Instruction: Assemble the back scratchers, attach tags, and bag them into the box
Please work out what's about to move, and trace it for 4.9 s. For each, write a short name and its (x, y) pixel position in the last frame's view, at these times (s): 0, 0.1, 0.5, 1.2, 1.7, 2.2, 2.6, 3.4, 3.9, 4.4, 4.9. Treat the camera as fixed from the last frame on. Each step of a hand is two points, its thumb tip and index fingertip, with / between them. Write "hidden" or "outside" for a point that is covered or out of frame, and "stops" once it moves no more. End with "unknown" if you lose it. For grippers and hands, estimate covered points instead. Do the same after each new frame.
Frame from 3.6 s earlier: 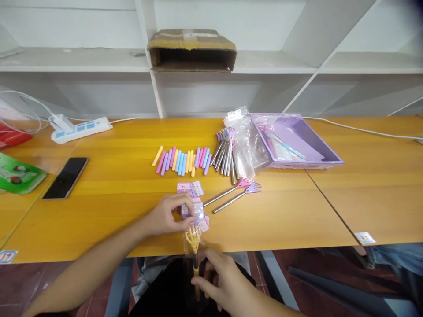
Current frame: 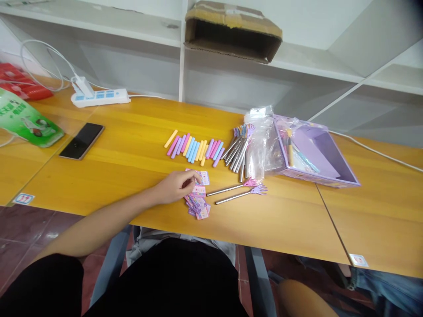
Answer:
purple telescopic back scratcher: (242, 195) (242, 195) (242, 195) (242, 195) (240, 196) (239, 200) (251, 195) (244, 157) (244, 156) (238, 155) (238, 155)
purple handle sleeve: (176, 147) (176, 147) (176, 147) (176, 147) (176, 147) (174, 149) (166, 166) (197, 166) (196, 163) (195, 160) (194, 158)
left hand: (195, 186)/(199, 185) (194, 185)/(198, 184) (195, 186)/(199, 185) (162, 149)/(163, 147) (173, 158)/(169, 158) (171, 159)/(167, 158) (154, 174)/(149, 178) (183, 166)/(178, 170) (182, 164)/(177, 169) (181, 161)/(177, 167) (180, 158)/(175, 163)

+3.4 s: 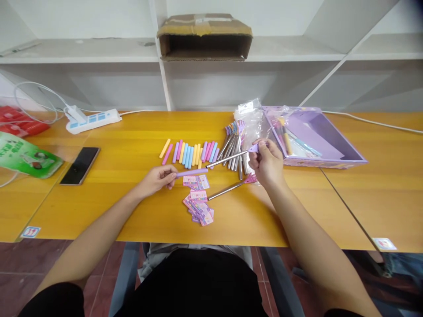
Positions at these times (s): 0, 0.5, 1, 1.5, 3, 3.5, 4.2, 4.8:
purple telescopic back scratcher: (235, 156) (235, 156) (229, 155) (229, 155) (215, 161) (211, 164) (212, 165) (205, 194)
purple handle sleeve: (192, 173) (191, 170) (189, 167) (188, 165) (188, 167) (188, 169) (192, 170) (186, 192)
left hand: (179, 175)/(175, 179) (177, 173)/(174, 178) (176, 170)/(173, 176) (175, 167)/(171, 172) (180, 172)/(175, 172) (181, 173)/(176, 173) (184, 175)/(179, 176) (180, 194)/(181, 194)
right hand: (258, 139)/(256, 145) (259, 139)/(256, 146) (261, 139)/(257, 145) (263, 139)/(257, 145) (231, 158)/(232, 157) (228, 157)/(227, 161) (228, 159)/(227, 161) (225, 196)/(212, 191)

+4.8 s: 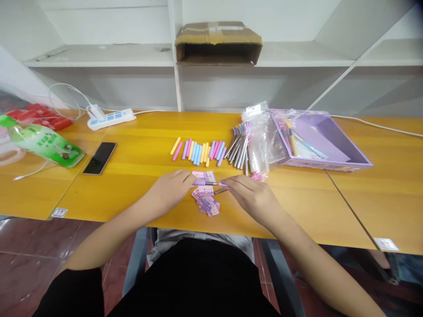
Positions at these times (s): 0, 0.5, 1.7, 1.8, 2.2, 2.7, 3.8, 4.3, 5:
purple telescopic back scratcher: (214, 183) (214, 192) (232, 200) (231, 199) (222, 203) (211, 214) (225, 206) (239, 204) (237, 209)
purple handle sleeve: (198, 181) (200, 189) (149, 199) (149, 197) (163, 205) (197, 213) hidden (158, 205) hidden
left hand: (190, 185)/(191, 186) (188, 193)/(206, 188) (151, 202)/(150, 199) (150, 201)/(151, 197) (158, 207)/(164, 203) (190, 214)/(195, 212) (170, 208)/(184, 204) (157, 207)/(164, 202) (163, 213)/(170, 212)
right hand: (231, 188)/(219, 183) (233, 192)/(224, 188) (319, 202)/(318, 207) (321, 203)/(318, 207) (288, 204)/(290, 209) (238, 212)/(240, 219) (276, 207)/(275, 208) (328, 209)/(323, 210) (313, 207)/(308, 205)

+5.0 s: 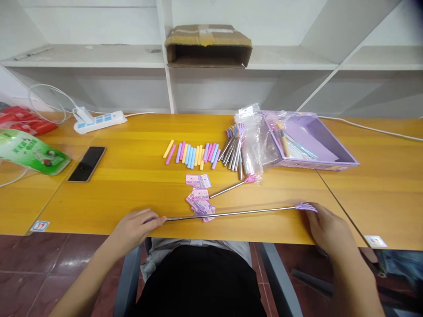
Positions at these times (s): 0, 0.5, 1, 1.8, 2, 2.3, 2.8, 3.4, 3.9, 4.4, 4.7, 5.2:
purple telescopic back scratcher: (233, 213) (214, 213) (209, 224) (212, 220) (216, 218) (232, 209) (232, 203) (230, 205) (221, 197) (185, 149) (178, 149) (190, 155)
purple handle sleeve: hidden hidden hidden hidden hidden hidden (149, 203) (150, 210) (188, 205) (178, 156) (173, 158) (184, 165)
clear plastic bag: hidden hidden hidden hidden hidden hidden hidden hidden hidden (251, 145) (254, 144) (344, 111)
left hand: (157, 221)/(164, 220) (178, 217)/(187, 215) (192, 225)/(203, 223) (183, 225)/(207, 220) (178, 221)/(194, 213) (149, 212)/(157, 210) (150, 205)/(153, 201) (150, 210)/(154, 208) (188, 209)/(190, 207) (178, 157)/(178, 152) (172, 160)/(169, 156) (186, 169)/(187, 168)
right hand: (307, 208)/(302, 206) (246, 211)/(246, 216) (227, 224)/(232, 232) (231, 220)/(234, 226) (250, 216)/(249, 220) unknown

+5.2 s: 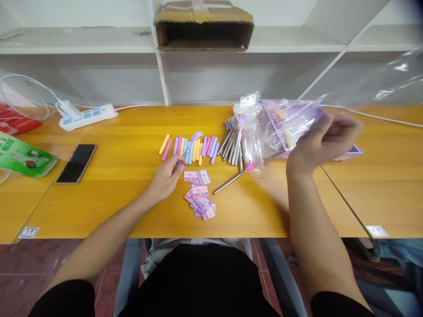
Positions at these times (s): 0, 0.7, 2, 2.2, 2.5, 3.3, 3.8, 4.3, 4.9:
purple telescopic back scratcher: (187, 151) (207, 167) (183, 169) (186, 169) (187, 160) (175, 162) (174, 163) (169, 159) (161, 160)
purple handle sleeve: (180, 162) (192, 178) (166, 162) (175, 165) (204, 168) (192, 171) (190, 173) (184, 170) (177, 166)
clear plastic bag: (357, 97) (182, 152) (159, 154) (172, 154) (177, 158) (165, 157) (168, 159) (168, 158) (158, 159)
left hand: (183, 166)/(185, 165) (204, 188)/(199, 193) (180, 159)/(178, 163) (194, 172)/(190, 169) (169, 151)/(168, 152) (193, 169)/(190, 170) (197, 175)/(197, 176) (195, 172)/(194, 174) (193, 169)/(189, 168)
right hand: (319, 119)/(317, 126) (207, 179)/(206, 178) (211, 180)/(205, 174) (209, 184)/(204, 159) (215, 174)/(207, 168) (207, 185)/(213, 176) (207, 182)/(214, 178) (207, 191)/(211, 180) (212, 180)/(222, 184)

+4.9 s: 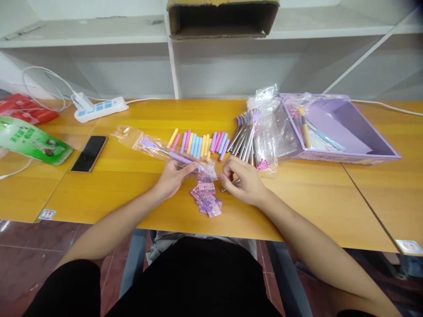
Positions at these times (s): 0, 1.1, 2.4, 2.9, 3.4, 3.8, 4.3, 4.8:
purple telescopic back scratcher: (169, 153) (174, 154) (188, 158) (192, 242) (196, 234) (197, 235) (205, 236) (208, 237)
purple handle sleeve: (184, 160) (190, 165) (198, 176) (198, 259) (200, 252) (200, 253) (204, 258) (207, 258)
clear plastic bag: (165, 152) (172, 153) (181, 148) (191, 236) (197, 233) (198, 235) (206, 238) (209, 237)
pink and purple paper tag: hidden hidden hidden (211, 174) (211, 174) (212, 174) (230, 167) (217, 177)
left hand: (200, 164)/(197, 163) (201, 167)/(201, 168) (209, 197)/(209, 183) (187, 192)/(186, 194) (190, 183)/(189, 186) (190, 192)/(180, 185) (210, 199)/(198, 186) (210, 203)/(203, 180)
right hand: (220, 177)/(230, 181) (217, 178)/(219, 164) (208, 188)/(209, 188) (209, 277)/(213, 276) (219, 177)/(223, 169) (213, 177)/(216, 170) (233, 165)/(233, 163) (219, 180)/(215, 169)

